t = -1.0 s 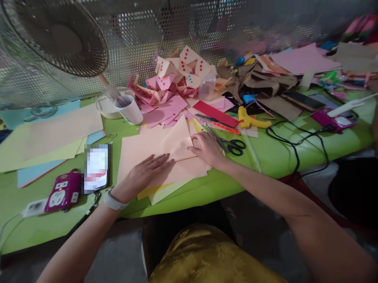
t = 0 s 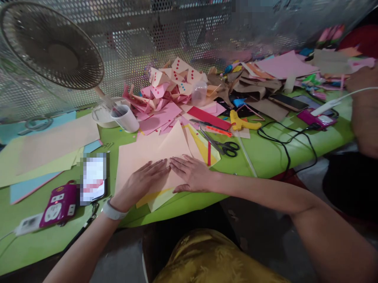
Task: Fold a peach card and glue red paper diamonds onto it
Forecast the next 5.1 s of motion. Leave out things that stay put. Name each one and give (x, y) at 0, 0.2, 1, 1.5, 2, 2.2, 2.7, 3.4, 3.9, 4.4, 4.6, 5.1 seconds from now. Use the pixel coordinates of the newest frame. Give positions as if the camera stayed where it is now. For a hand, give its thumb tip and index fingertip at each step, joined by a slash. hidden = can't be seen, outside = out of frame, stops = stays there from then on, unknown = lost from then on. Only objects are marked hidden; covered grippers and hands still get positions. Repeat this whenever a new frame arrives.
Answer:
folded peach card: (171, 148) (171, 147) (169, 153) (166, 154) (167, 149) (167, 151) (171, 152) (171, 153) (166, 150) (160, 150) stops
left hand: (157, 178)/(171, 168) (156, 178)/(171, 168) (132, 188)/(147, 176) (132, 189)/(145, 176) (130, 189)/(145, 176) (128, 190)/(145, 176) (127, 188)/(144, 175) (140, 178)/(150, 165) (168, 174)/(168, 154) (155, 171)/(159, 156) (150, 170)/(158, 157) unknown
right hand: (172, 193)/(168, 166) (176, 192)/(172, 166) (189, 185)/(183, 163) (178, 161)/(190, 166) (158, 175)/(167, 177) (170, 172)/(180, 173) (191, 165)/(202, 166) (210, 126)/(212, 127) (215, 130)/(217, 121) unknown

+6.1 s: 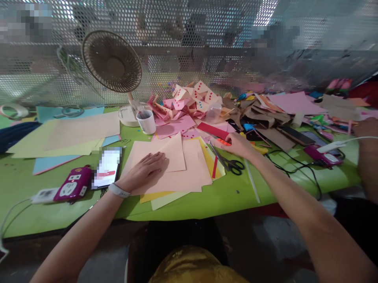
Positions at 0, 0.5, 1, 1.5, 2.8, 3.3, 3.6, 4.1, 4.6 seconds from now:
orange and black scissors: (223, 141) (226, 137) (198, 151) (198, 153) (194, 167) (195, 169) (191, 169) stops
left hand: (160, 171)/(168, 160) (163, 170)/(171, 158) (165, 174)/(173, 161) (166, 178)/(174, 163) (168, 186)/(175, 167) (168, 186)/(176, 167) (168, 186)/(175, 167) (169, 187)/(175, 167) (173, 186)/(179, 164)
right hand: (221, 145)/(226, 144) (226, 142)/(228, 137) (199, 155)/(202, 150) (198, 155)/(201, 151) (198, 172)/(193, 162) (199, 172)/(194, 163) (196, 172)/(192, 165) (195, 174)/(191, 167) (197, 170)/(193, 164)

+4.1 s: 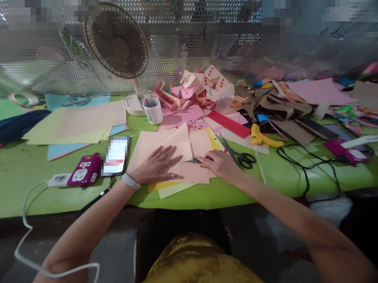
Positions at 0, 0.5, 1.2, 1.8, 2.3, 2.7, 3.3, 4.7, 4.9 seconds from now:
orange and black scissors: (197, 160) (199, 158) (197, 158) (194, 160) (191, 161) (195, 158) (191, 159) (183, 162) (189, 163)
left hand: (176, 177)/(183, 157) (181, 176)/(187, 155) (171, 173)/(178, 154) (171, 174)/(177, 154) (171, 174)/(177, 154) (179, 176)/(183, 153) (163, 162)/(173, 153) (161, 157)/(163, 155) (161, 157)/(164, 154)
right hand: (203, 165)/(199, 159) (206, 162)/(202, 156) (202, 161)/(199, 155) (199, 163)/(196, 158) (194, 164)/(191, 158) (200, 161)/(196, 156) (195, 162)/(191, 157) (187, 168)/(185, 159) (192, 167)/(191, 159)

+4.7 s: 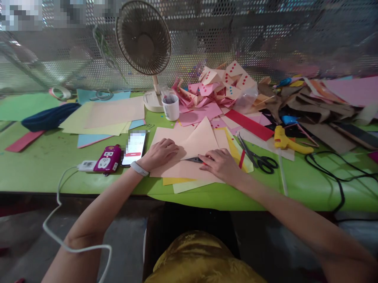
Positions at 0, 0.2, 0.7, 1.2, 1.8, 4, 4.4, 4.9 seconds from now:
orange and black scissors: (198, 160) (203, 161) (201, 161) (198, 162) (193, 162) hidden hidden (272, 148)
peach paper strip: hidden hidden hidden hidden hidden hidden (196, 110) (203, 113)
left hand: (176, 153)/(178, 151) (176, 153)/(179, 150) (176, 153)/(178, 150) (176, 153)/(178, 150) (176, 153)/(178, 150) (182, 142)/(180, 123) (186, 150)/(191, 137) (191, 155)/(195, 139)

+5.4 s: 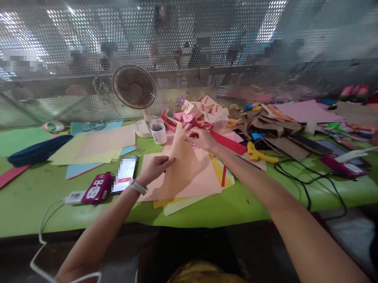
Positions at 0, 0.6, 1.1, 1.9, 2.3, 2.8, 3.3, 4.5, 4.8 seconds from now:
folded peach card: (180, 157) (172, 151) (182, 164) (178, 166) (183, 165) (182, 165) (177, 166) stops
left hand: (175, 160)/(173, 166) (175, 160)/(180, 166) (180, 176)/(180, 175) (161, 177)/(163, 172) (177, 180)/(178, 182) (179, 179)/(179, 183) (150, 180)/(153, 183) (168, 175)/(160, 178) (159, 173)/(154, 175)
right hand: (185, 137)/(189, 138) (189, 167)/(184, 163) (197, 174)/(190, 171) (194, 175)/(190, 175) (199, 174)/(195, 173) (203, 175)/(198, 171) (196, 175)/(194, 177) (188, 176)/(191, 177) (188, 177)/(191, 178)

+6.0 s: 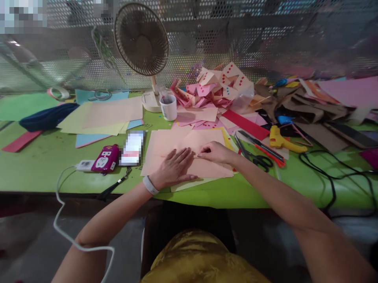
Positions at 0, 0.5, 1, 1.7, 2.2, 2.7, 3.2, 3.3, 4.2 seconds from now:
folded peach card: (190, 145) (195, 145) (195, 145) (194, 144) (192, 145) (193, 144) (192, 145) (191, 145) (197, 149)
right hand: (197, 156)/(201, 159) (210, 156)/(214, 159) (211, 157)/(207, 147) (196, 174)/(195, 155) (196, 175)/(195, 155) (196, 174)/(196, 155) (196, 175)/(195, 156) (196, 175)/(195, 156) (204, 170)/(203, 154)

